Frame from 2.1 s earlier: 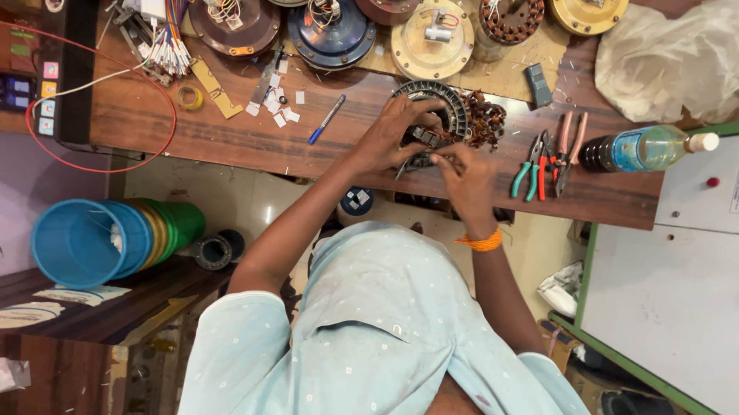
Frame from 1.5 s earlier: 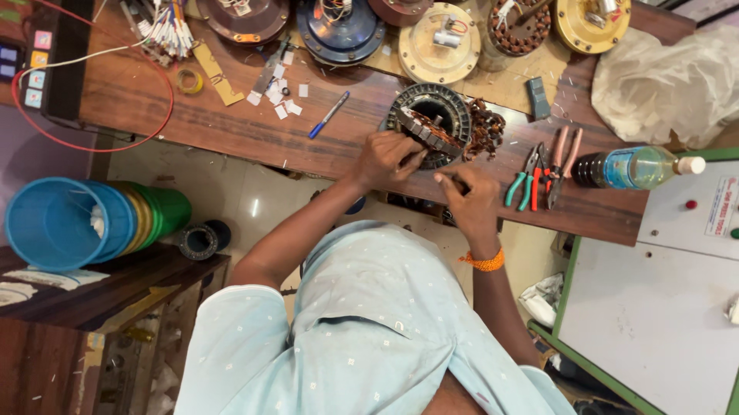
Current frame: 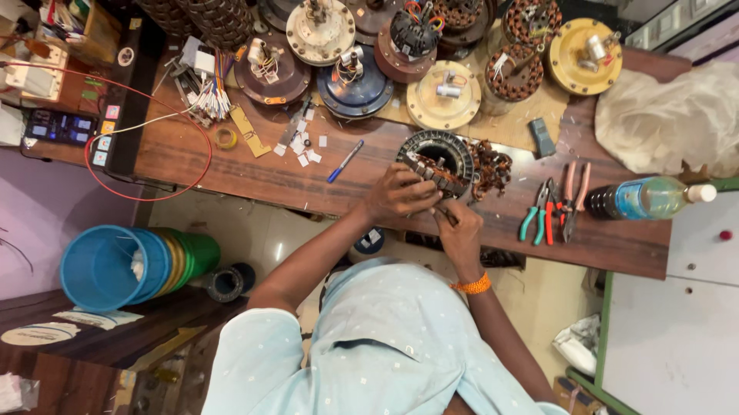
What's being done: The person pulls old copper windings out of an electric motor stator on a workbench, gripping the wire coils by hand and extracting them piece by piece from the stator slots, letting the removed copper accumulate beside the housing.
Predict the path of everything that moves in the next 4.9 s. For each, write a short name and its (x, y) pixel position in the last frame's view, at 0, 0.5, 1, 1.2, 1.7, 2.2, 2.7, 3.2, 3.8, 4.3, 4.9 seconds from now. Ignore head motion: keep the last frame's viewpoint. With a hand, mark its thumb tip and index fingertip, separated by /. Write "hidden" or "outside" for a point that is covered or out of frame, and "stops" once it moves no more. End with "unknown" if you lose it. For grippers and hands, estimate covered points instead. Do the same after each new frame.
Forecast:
copper-wound motor stator with shaft: (436, 178) (433, 176) (437, 174) (443, 184) (431, 181) (433, 177) (429, 175) (439, 184) (429, 179) (421, 177) (422, 180)
left hand: (434, 205)/(444, 194) (431, 192)/(423, 192) (441, 198)/(439, 186) (441, 198)/(456, 160) (428, 206)/(445, 196) (421, 204)/(430, 197) (427, 193)/(419, 197) (433, 196)/(448, 159) (429, 188)/(440, 176) (413, 199)/(429, 193) (402, 195)/(412, 193)
right hand: (433, 209)/(440, 205) (450, 188)/(455, 185) (466, 172)/(469, 171) (475, 191)/(477, 185) (439, 205)/(447, 206) (448, 211)/(454, 208) (446, 168)/(452, 165) (482, 190)/(480, 186) (429, 198)/(431, 196) (423, 203)/(425, 199) (440, 214)/(444, 209)

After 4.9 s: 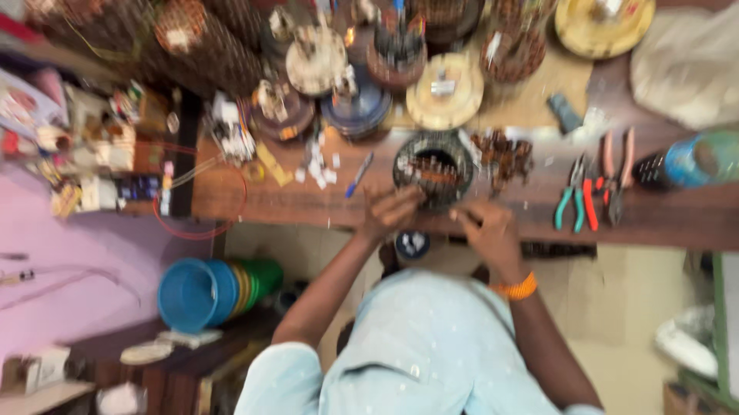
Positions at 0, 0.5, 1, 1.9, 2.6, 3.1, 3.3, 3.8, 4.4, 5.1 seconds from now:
left hand: (414, 199)/(423, 195) (428, 194)/(423, 202) (439, 198)/(436, 190) (436, 197)/(444, 173) (415, 198)/(424, 193) (415, 193)/(409, 192) (421, 194)/(412, 195) (433, 195)/(425, 198) (439, 199)/(421, 193) (426, 193)/(428, 175)
right hand: (453, 213)/(457, 206) (438, 166)/(443, 162) (470, 165)/(474, 164) (443, 209)/(444, 206) (437, 207)/(439, 201) (442, 206)/(444, 199) (447, 199)/(452, 193) (451, 165)/(455, 161) (450, 204)/(456, 198) (439, 200)/(437, 196)

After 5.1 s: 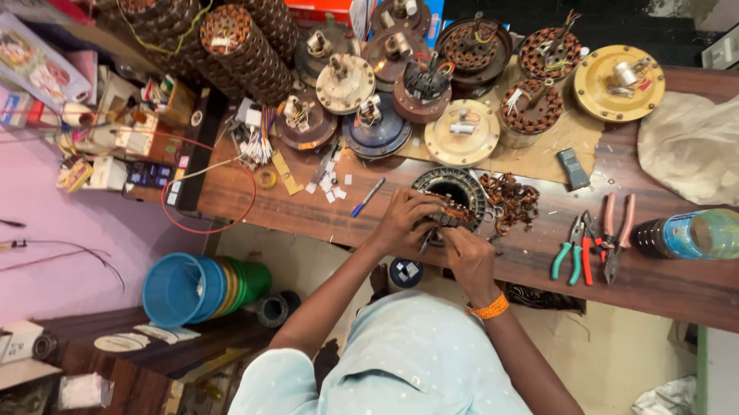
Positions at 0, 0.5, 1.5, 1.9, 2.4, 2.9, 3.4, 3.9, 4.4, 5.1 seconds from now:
copper-wound motor stator with shaft: (445, 216) (436, 209) (442, 212) (450, 210) (453, 217) (457, 224) (456, 217) (449, 210) (456, 211) (456, 217)
left hand: (434, 225)/(439, 209) (421, 235)/(432, 227) (436, 224)/(430, 225) (447, 231)/(439, 233) (454, 230)/(457, 213) (450, 235)/(469, 211) (456, 243)/(466, 233) (451, 229)/(445, 228) (457, 232)/(454, 222) (459, 235)/(470, 230)
right hand: (445, 234)/(445, 230) (435, 236)/(435, 232) (455, 207)/(460, 203) (466, 204)/(469, 200) (481, 197)/(483, 196) (468, 251)/(472, 247) (460, 244)/(463, 242) (473, 220)/(475, 216) (483, 202)/(486, 202) (462, 240)/(467, 239)

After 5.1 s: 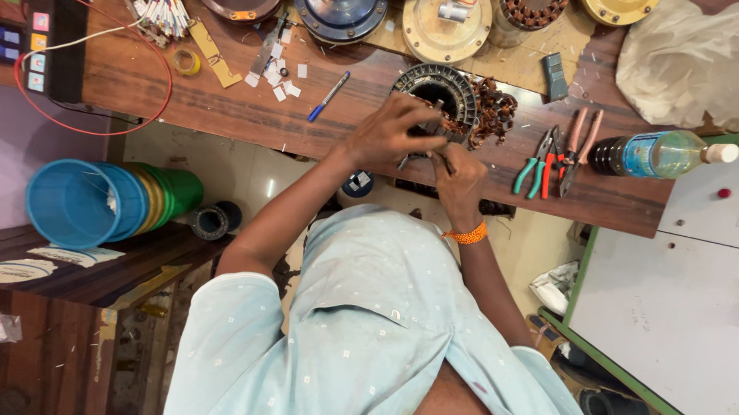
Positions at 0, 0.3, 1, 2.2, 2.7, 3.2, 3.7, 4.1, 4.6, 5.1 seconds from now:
left hand: (428, 143)/(443, 137) (423, 151)/(426, 144) (424, 131)/(417, 133) (427, 148)/(432, 141) (428, 129)/(418, 130) (433, 134)/(455, 104) (431, 146)/(441, 140) (429, 158)/(434, 150) (428, 133)/(419, 132) (439, 136)/(460, 99)
right hand: (431, 149)/(437, 148) (440, 163)/(444, 158) (445, 103)/(449, 102) (448, 164)/(453, 160) (447, 100)/(450, 98) (473, 134)/(474, 126) (436, 149)/(439, 146) (434, 168)/(435, 161) (451, 102)/(456, 101) (482, 121)/(483, 117)

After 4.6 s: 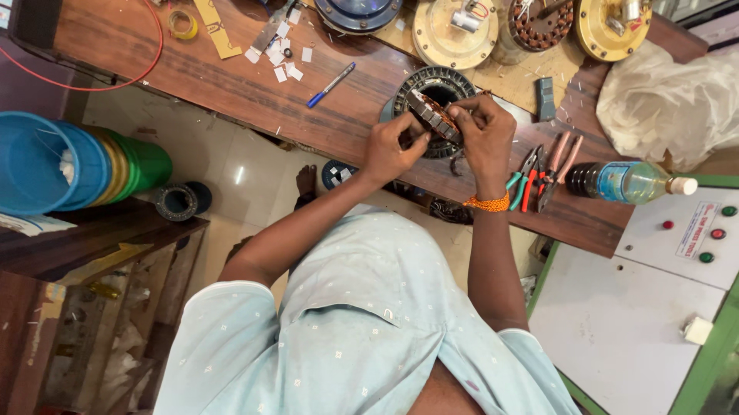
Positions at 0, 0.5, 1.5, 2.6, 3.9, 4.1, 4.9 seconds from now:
left hand: (427, 136)/(418, 134) (437, 141)/(464, 107) (434, 145)/(430, 141) (443, 141)/(471, 101) (428, 130)/(421, 134) (433, 131)/(425, 126) (433, 138)/(452, 130)
right hand: (453, 109)/(457, 109) (479, 131)/(480, 128) (445, 166)/(447, 160) (472, 139)/(472, 136) (447, 105)/(449, 103) (462, 106)/(463, 104) (428, 149)/(432, 147)

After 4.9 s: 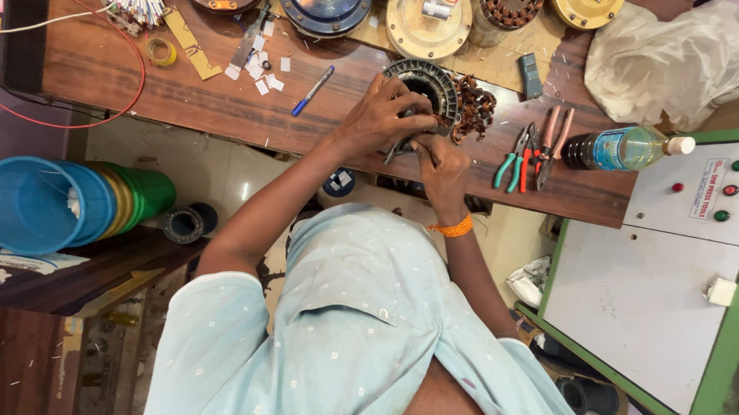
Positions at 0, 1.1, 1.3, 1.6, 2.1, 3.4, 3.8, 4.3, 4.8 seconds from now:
left hand: (420, 131)/(436, 120) (416, 129)/(405, 128) (415, 140)/(428, 127) (421, 136)/(440, 88) (416, 133)/(430, 115) (420, 136)/(430, 123) (419, 137)/(439, 109) (416, 136)/(436, 120) (413, 139)/(410, 134)
right hand: (416, 142)/(419, 140) (434, 97)/(435, 94) (447, 106)/(448, 102) (451, 130)/(452, 129) (419, 143)/(424, 144) (445, 100)/(446, 97) (443, 139)/(449, 131) (418, 144)/(423, 145) (434, 143)/(437, 140)

